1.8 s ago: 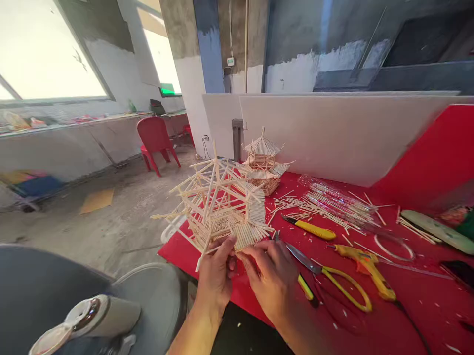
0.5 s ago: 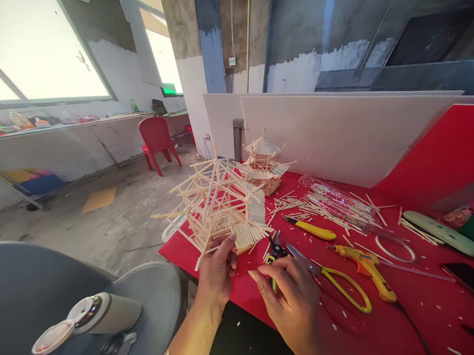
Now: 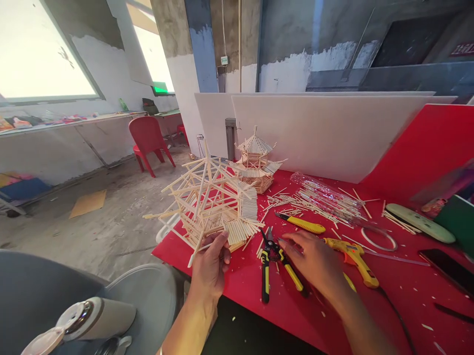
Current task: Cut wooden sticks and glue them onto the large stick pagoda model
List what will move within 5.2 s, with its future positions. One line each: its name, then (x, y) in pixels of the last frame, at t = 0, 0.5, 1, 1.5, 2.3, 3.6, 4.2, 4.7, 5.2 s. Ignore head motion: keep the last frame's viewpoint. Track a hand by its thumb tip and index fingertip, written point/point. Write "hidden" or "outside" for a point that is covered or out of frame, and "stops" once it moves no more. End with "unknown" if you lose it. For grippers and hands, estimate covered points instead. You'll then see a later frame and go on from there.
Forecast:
black and yellow cutting pliers: (273, 260) (272, 260) (272, 260) (273, 260) (299, 290) (308, 311) (304, 300) (315, 294) (314, 295)
short wooden stick: (224, 229) (225, 229) (225, 229) (224, 230) (221, 254) (277, 270) (278, 265) (281, 260) (284, 256)
left hand: (229, 230)/(223, 241) (230, 230)/(223, 238) (229, 231)/(223, 239) (228, 232)/(223, 237) (222, 266)/(220, 257) (284, 273)/(278, 271) (294, 272)/(286, 277) (318, 274)/(303, 265) (291, 257)/(286, 264)
right hand: (284, 242)/(283, 238) (282, 262)/(283, 254) (290, 269)/(284, 251) (291, 270)/(287, 260) (342, 302)/(286, 287) (340, 351)/(293, 320) (327, 331)/(288, 311) (316, 310)/(296, 303) (325, 341)/(306, 310)

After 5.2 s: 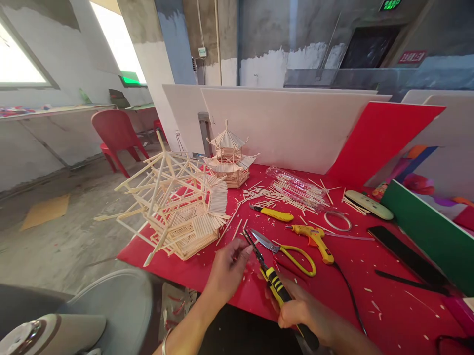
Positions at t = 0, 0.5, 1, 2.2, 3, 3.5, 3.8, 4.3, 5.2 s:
black and yellow cutting pliers: (273, 280) (275, 289) (273, 291) (270, 292) (268, 292) (268, 290) (266, 290) (265, 289) (259, 267)
short wooden stick: (248, 248) (246, 257) (242, 260) (238, 256) (240, 259) (239, 258) (240, 257) (240, 259) (233, 254)
left hand: (254, 248)/(251, 255) (246, 260)/(248, 276) (244, 263)/(242, 280) (241, 255)/(242, 267) (241, 259)/(242, 269) (242, 258)/(243, 268) (241, 256)/(243, 267) (241, 257)/(245, 267) (235, 255)/(236, 260)
right hand: (282, 320)/(268, 295) (288, 337)/(271, 308) (280, 333)/(265, 299) (283, 337)/(264, 295) (280, 336)/(261, 291) (279, 338)/(260, 296) (278, 337)/(259, 300) (278, 338)/(259, 301) (260, 288)/(258, 266)

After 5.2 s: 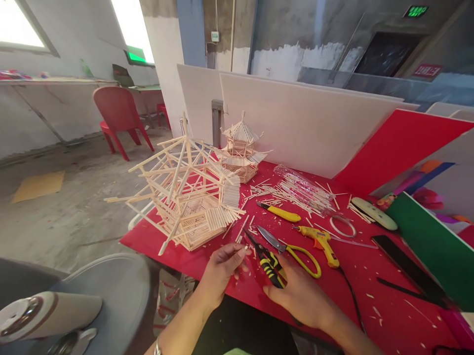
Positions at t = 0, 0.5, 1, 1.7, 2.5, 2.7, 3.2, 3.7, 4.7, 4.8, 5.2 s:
black and yellow cutting pliers: (269, 264) (254, 265) stops
short wooden stick: (244, 248) (247, 254) (244, 261) (202, 227) (205, 220) (206, 219) (206, 220) (205, 221) (241, 246) hidden hidden
left hand: (248, 250)/(247, 255) (249, 260)/(248, 259) (252, 268)/(247, 268) (208, 230)/(203, 235) (211, 222)/(203, 233) (211, 223)/(203, 232) (211, 224)/(204, 233) (210, 223)/(205, 235) (241, 253)/(237, 266) (247, 243)/(243, 253) (246, 231)/(245, 239)
right hand: (269, 285)/(266, 263) (259, 255)/(252, 245) (248, 254)/(249, 261) (252, 274)/(251, 276) (256, 276)/(255, 279) (258, 274)/(258, 278) (266, 273)/(264, 277) (266, 274)/(265, 279) (277, 273)/(269, 258) (278, 276)/(269, 259) (273, 244)/(266, 241)

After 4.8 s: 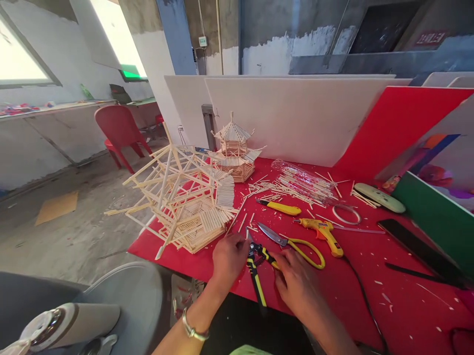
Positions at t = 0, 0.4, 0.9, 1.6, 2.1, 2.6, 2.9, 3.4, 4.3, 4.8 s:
short wooden stick: hidden hidden hidden (257, 218) (254, 218) (249, 265) (220, 264) (198, 229) (250, 251) hidden
left hand: (246, 241)/(244, 251) (245, 229)/(246, 237) (248, 227)/(249, 236) (250, 238)/(254, 244) (251, 242)/(250, 242) (249, 256)/(244, 261) (218, 256)/(217, 257) (199, 230)/(201, 239) (251, 255)/(248, 263) (250, 216)/(252, 217)
right hand: (280, 270)/(270, 254) (272, 239)/(266, 237) (267, 200)/(267, 195) (258, 217)/(256, 214) (258, 220)/(258, 221) (251, 272)/(247, 263) (227, 270)/(225, 269) (238, 276)/(237, 280) (272, 234)/(269, 236) (271, 193)/(270, 189)

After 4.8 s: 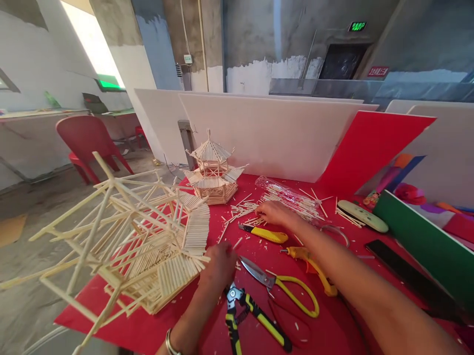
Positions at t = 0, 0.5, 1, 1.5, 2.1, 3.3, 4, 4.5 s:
longer wooden stick: hidden hidden hidden hidden (245, 333) (154, 335) (173, 323) outside
left hand: (232, 254)/(235, 253) (249, 241)/(249, 248) (250, 246)/(252, 247) (259, 268)/(259, 267) (250, 346)/outside (156, 334)/(168, 313) outside/(167, 346) outside
right hand: (257, 218)/(256, 213) (274, 212)/(274, 207) (270, 210)/(270, 206) (271, 213)/(269, 208) (247, 306)/(251, 308) (265, 315)/(260, 312) (212, 350)/(204, 330) outside/(173, 344)

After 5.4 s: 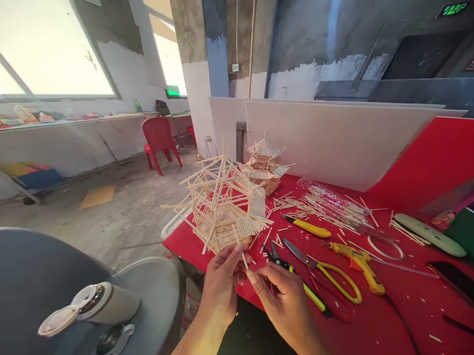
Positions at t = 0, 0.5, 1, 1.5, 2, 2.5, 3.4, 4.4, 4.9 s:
black and yellow cutting pliers: (281, 264) (281, 264) (281, 264) (281, 264) (281, 264) (281, 264) (300, 272) (309, 303) (310, 302)
longer wooden stick: (243, 255) (242, 252) (244, 250) (244, 250) (244, 250) (245, 250) (269, 269) (288, 261) (293, 262)
left hand: (246, 246)/(247, 249) (244, 239)/(245, 243) (245, 240)/(247, 243) (245, 239)/(246, 241) (246, 238)/(246, 242) (245, 238)/(246, 242) (274, 268)/(275, 275) (289, 273)/(284, 289) (290, 275)/(288, 290)
right hand: (252, 275)/(253, 287) (258, 278)/(260, 296) (258, 281)/(259, 296) (259, 280)/(256, 294) (259, 282)/(256, 294) (270, 276)/(275, 294) (305, 287)/(300, 273) outside/(307, 281) outside/(306, 279)

